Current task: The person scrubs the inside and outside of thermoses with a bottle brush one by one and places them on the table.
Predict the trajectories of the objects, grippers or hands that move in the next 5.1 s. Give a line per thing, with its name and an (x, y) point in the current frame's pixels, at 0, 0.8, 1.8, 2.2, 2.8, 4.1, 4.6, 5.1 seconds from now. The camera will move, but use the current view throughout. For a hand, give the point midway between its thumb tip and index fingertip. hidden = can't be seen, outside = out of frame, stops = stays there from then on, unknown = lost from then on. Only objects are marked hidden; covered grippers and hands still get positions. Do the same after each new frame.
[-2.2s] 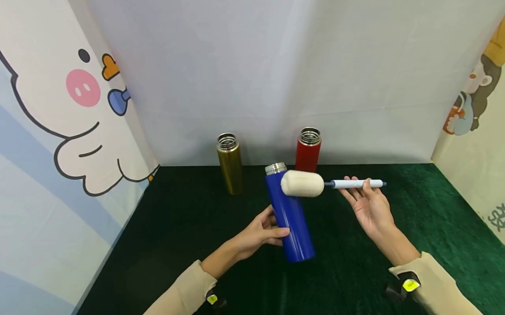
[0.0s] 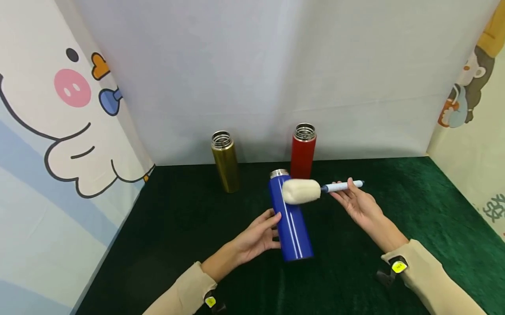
blue thermos: (290, 216) (278, 207) (283, 213) (282, 213) (286, 221) (287, 221) (280, 211) (290, 219)
sponge bottle brush with light blue handle: (324, 189) (330, 227) (328, 212) (331, 219) (321, 182) (319, 181) (334, 219) (318, 183)
left hand: (277, 207) (267, 198) (272, 203) (273, 204) (274, 209) (275, 210) (270, 201) (277, 210)
right hand: (339, 177) (339, 197) (340, 194) (338, 193) (338, 177) (339, 179) (341, 191) (336, 180)

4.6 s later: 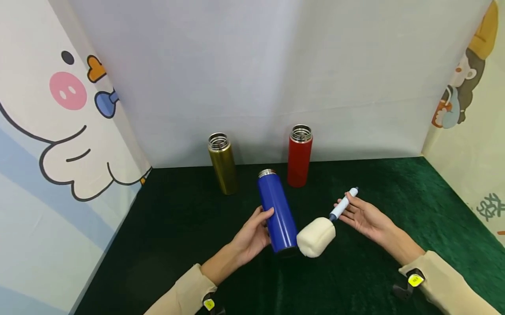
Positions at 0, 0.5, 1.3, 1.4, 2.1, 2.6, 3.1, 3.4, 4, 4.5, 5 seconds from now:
blue thermos: (278, 212) (287, 220) (281, 211) (282, 212) (283, 218) (277, 212) (286, 220) (281, 217) (284, 216) (290, 222) (274, 209)
sponge bottle brush with light blue handle: (331, 220) (315, 184) (329, 219) (326, 215) (314, 196) (328, 212) (313, 183) (318, 190) (322, 202) (321, 184) (328, 217)
left hand: (268, 203) (274, 211) (269, 204) (270, 204) (271, 209) (268, 204) (272, 211) (269, 206) (272, 206) (272, 212) (265, 201)
right hand: (337, 191) (333, 180) (331, 193) (330, 191) (328, 183) (331, 185) (334, 178) (337, 182) (335, 185) (338, 182) (339, 198)

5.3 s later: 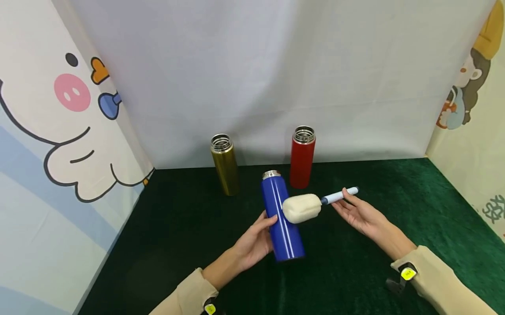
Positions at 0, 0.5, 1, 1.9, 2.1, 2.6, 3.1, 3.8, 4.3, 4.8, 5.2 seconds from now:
blue thermos: (282, 216) (287, 219) (280, 214) (281, 215) (280, 211) (283, 216) (279, 212) (288, 225) (282, 215) (290, 227) (286, 216)
sponge bottle brush with light blue handle: (323, 201) (320, 192) (332, 222) (329, 222) (330, 221) (317, 188) (330, 222) (319, 197) (336, 227) (326, 187) (329, 212)
left hand: (271, 207) (275, 210) (271, 205) (271, 204) (272, 203) (272, 207) (272, 205) (277, 215) (272, 206) (279, 215) (272, 206)
right hand: (336, 188) (336, 185) (336, 201) (335, 201) (335, 198) (333, 186) (336, 200) (333, 190) (338, 204) (337, 186) (340, 198)

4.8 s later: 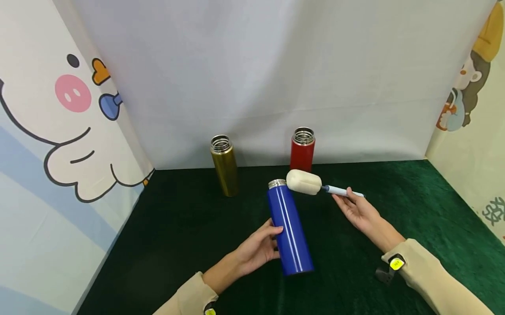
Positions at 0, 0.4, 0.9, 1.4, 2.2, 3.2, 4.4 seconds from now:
blue thermos: (290, 227) (285, 217) (289, 222) (282, 218) (290, 227) (293, 222) (294, 227)
sponge bottle brush with light blue handle: (325, 188) (329, 213) (321, 203) (326, 215) (319, 184) (328, 186) (322, 186)
left hand: (279, 216) (271, 207) (278, 212) (272, 208) (279, 215) (282, 211) (283, 216)
right hand: (337, 187) (339, 200) (334, 189) (334, 199) (334, 182) (341, 181) (335, 181)

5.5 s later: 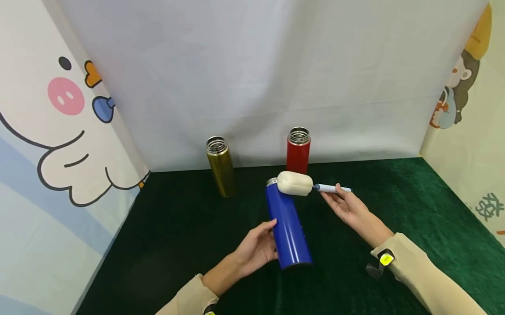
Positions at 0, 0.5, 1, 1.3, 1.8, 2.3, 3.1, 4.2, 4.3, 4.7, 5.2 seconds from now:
blue thermos: (288, 224) (278, 213) (286, 223) (280, 215) (272, 205) (273, 199) (267, 200) (266, 165) stops
sponge bottle brush with light blue handle: (316, 187) (328, 221) (313, 181) (327, 200) (341, 216) (322, 224) (325, 221) (346, 215) (344, 214) (344, 213) (348, 215)
left hand: (277, 213) (270, 203) (273, 211) (270, 208) (262, 199) (262, 194) (257, 195) (260, 167) (260, 166) (259, 164) (243, 191)
right hand: (328, 183) (330, 199) (330, 178) (340, 187) (352, 190) (336, 191) (338, 192) (358, 196) (358, 196) (357, 198) (362, 199)

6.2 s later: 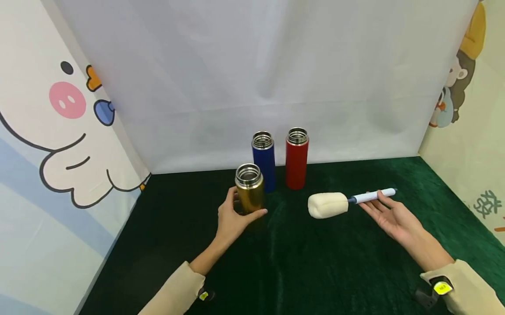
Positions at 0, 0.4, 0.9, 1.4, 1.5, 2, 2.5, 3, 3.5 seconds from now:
sponge bottle brush with light blue handle: (352, 200) (344, 167) (334, 153) (305, 144) (301, 145) (288, 158) (285, 185) (299, 189) (327, 178)
gold thermos: (251, 196) (282, 210) (282, 212) (282, 213) (283, 213) (283, 212) (283, 211) (290, 211) (284, 208)
left hand: (249, 193) (279, 209) (281, 211) (281, 212) (281, 213) (281, 213) (282, 212) (282, 213) (272, 211)
right hand: (367, 188) (361, 159) (366, 124) (307, 108) (299, 111) (283, 135) (279, 172) (297, 176) (343, 153)

